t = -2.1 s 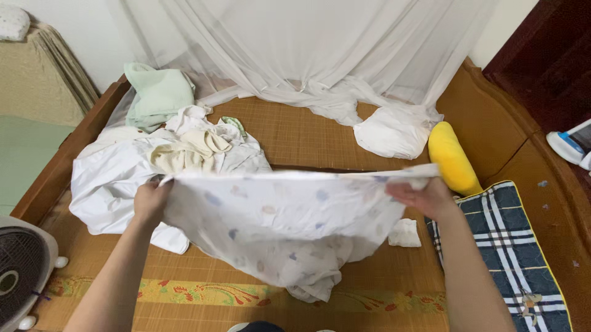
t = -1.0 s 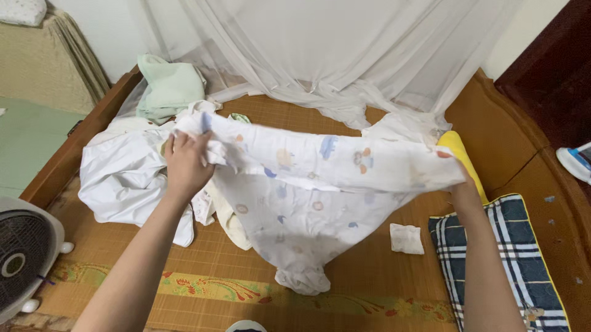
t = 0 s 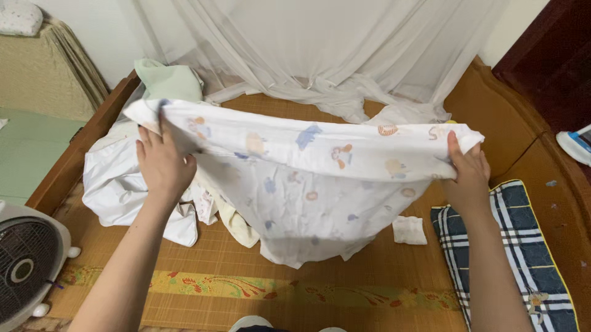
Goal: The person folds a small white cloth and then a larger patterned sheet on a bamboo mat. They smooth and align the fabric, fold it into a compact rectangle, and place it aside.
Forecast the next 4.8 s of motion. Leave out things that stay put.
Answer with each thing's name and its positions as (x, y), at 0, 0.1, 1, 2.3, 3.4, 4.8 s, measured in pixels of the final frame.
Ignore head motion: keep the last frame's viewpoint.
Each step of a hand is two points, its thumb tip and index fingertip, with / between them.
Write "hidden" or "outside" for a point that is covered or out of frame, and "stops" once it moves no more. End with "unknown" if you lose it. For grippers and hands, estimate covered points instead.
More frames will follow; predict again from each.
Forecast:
white animal-patterned sheet: (305, 180) (301, 181) (286, 271) (336, 51) (299, 209) (290, 315)
left hand: (188, 158)/(157, 115) (186, 161)/(153, 120) (192, 229)/(190, 225) outside (168, 260)/(164, 255) (131, 260)/(138, 258)
right hand: (440, 172)/(451, 134) (443, 181)/(448, 145) (410, 237)/(404, 244) (544, 59)/(533, 26) (439, 253)/(437, 251) (488, 303)/(472, 302)

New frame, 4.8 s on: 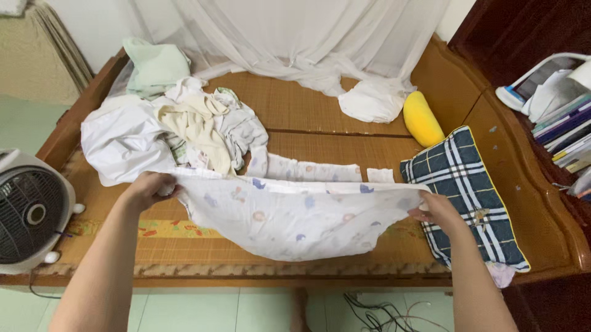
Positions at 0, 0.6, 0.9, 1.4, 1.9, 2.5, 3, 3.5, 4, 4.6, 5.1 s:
white animal-patterned sheet: (291, 212) (296, 187) (296, 195) (318, 195) (295, 145) (315, 97) (294, 142) (292, 139) (304, 173) (310, 184) (313, 190)
left hand: (172, 180)/(176, 180) (150, 146)/(174, 152) (156, 158)/(168, 154) (106, 136)/(121, 136) (88, 61)/(77, 51) outside (204, 68)/(201, 41) (242, 78)/(239, 65) (262, 129)/(247, 114) (262, 223)/(254, 219) (260, 235)/(245, 237)
right hand: (422, 191)/(415, 198) (446, 170)/(435, 183) (454, 174)/(444, 178) (491, 165)/(471, 178) outside outside (393, 71)/(393, 72) (360, 75)/(364, 69) (342, 138)/(342, 139) (370, 226)/(379, 221) (374, 235)/(389, 242)

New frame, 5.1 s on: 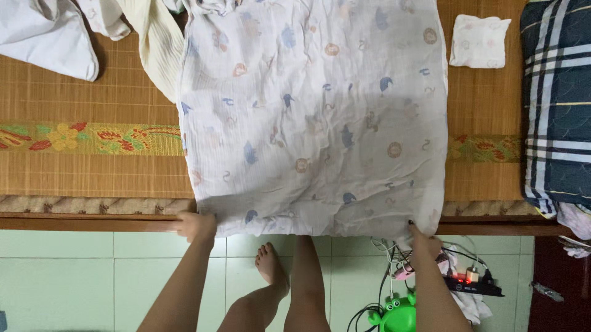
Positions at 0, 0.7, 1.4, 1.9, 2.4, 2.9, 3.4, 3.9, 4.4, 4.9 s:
white animal-patterned sheet: (314, 115) (315, 172) (240, 205) outside (126, 313) (158, 267) hidden hidden hidden (70, 107)
left hand: (211, 213)/(185, 216) (103, 292)/(114, 283) outside unknown
right hand: (409, 222)/(428, 228) (531, 255)/(508, 239) outside unknown

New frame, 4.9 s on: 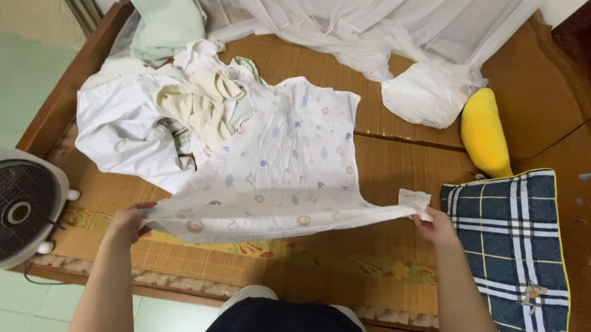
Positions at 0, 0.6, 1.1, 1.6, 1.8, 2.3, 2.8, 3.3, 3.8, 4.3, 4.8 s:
white animal-patterned sheet: (286, 166) (289, 150) (289, 151) (285, 137) (287, 140) (295, 159) (300, 170) (301, 166) stops
heap of cream and white laundry: (205, 103) (205, 103) (205, 103) (205, 103) (205, 103) (205, 103) (205, 103) (205, 103) (215, 132) (200, 109) (193, 92)
left hand: (147, 213)/(156, 203) (156, 179)/(162, 177) (201, 135)/(197, 128) (249, 146)/(245, 131) (258, 177)/(261, 159) (257, 187)/(258, 182) (253, 200)/(253, 202) (242, 151)/(237, 139) (248, 144)/(260, 123) (219, 101)/(235, 102) (231, 110)/(237, 99)
right hand: (426, 202)/(418, 201) (415, 176)/(403, 176) (388, 150)/(381, 152) (336, 160)/(338, 153) (322, 181)/(324, 167) (336, 202)/(336, 200) (328, 202)/(330, 204) (298, 181)/(303, 163) (291, 183)/(306, 159) (291, 182)/(306, 162) (292, 185)/(307, 167)

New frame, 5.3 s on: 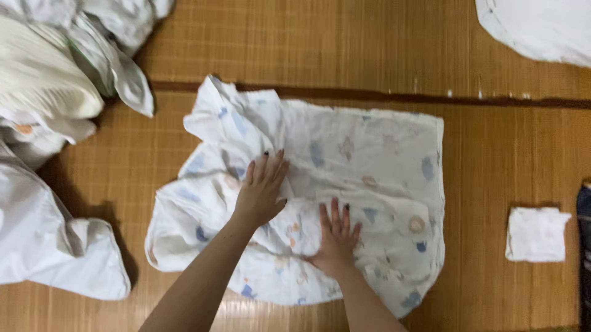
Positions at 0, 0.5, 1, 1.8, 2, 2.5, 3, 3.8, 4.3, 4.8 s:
white animal-patterned sheet: (305, 198) (309, 207) (286, 223) (275, 244) (287, 252) (278, 288) (261, 308) (267, 294) (272, 296) outside
left hand: (285, 200)/(285, 161) (281, 284)/(271, 251) (214, 247)/(208, 222) (352, 323)/(370, 309) (362, 310)/(376, 290) outside outside (329, 315)/(313, 299) outside/(380, 327) outside
right hand: (299, 262)/(325, 204) (318, 264)/(330, 223) outside/(336, 315) (412, 269)/(427, 260) (432, 272)/(429, 258) outside/(411, 325) outside (455, 320)/(430, 298) outside/(422, 303) outside

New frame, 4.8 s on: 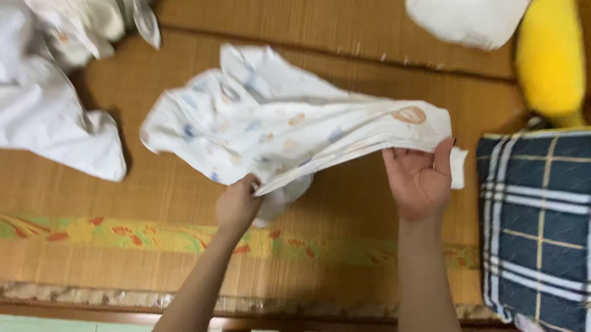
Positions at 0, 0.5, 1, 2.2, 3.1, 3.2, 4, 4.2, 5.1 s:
white animal-patterned sheet: (277, 129) (369, 258) (453, 316) hidden (292, 180) (299, 132) outside (315, 2) (289, 133)
left hand: (260, 195)/(258, 187) (101, 234)/(82, 200) outside unknown
right hand: (451, 139)/(432, 115) outside outside unknown

